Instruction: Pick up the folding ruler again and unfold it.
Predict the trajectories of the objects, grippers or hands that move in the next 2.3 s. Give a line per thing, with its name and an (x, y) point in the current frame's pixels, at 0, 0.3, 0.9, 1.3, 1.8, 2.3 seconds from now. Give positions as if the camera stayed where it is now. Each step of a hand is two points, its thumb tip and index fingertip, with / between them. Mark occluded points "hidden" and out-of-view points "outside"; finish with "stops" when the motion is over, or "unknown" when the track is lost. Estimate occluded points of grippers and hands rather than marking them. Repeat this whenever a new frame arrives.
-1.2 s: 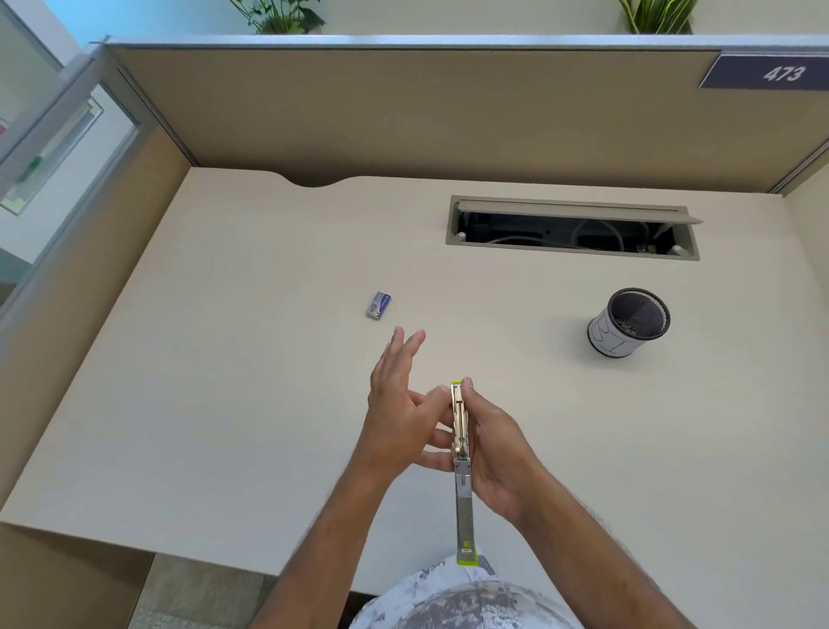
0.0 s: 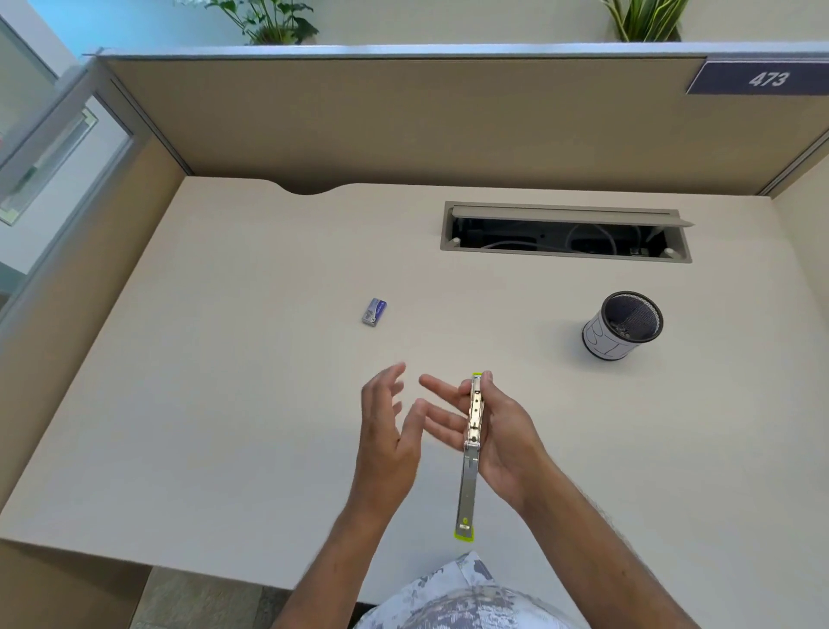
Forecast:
folding metal tool with lime-green ends (stapler-like ruler): (471, 454) (479, 429) (474, 382) (467, 297) (461, 337) (475, 331)
left hand: (423, 405)/(407, 361) (488, 481)/(428, 366) (505, 379)/(477, 377) (479, 287)/(460, 301) (478, 325)/(447, 333) (491, 323)/(456, 323)
right hand: (481, 370)/(461, 395) (497, 363)/(469, 380) (515, 363)/(444, 387) (525, 380)/(462, 397) (532, 383)/(473, 397) (519, 351)/(490, 360)

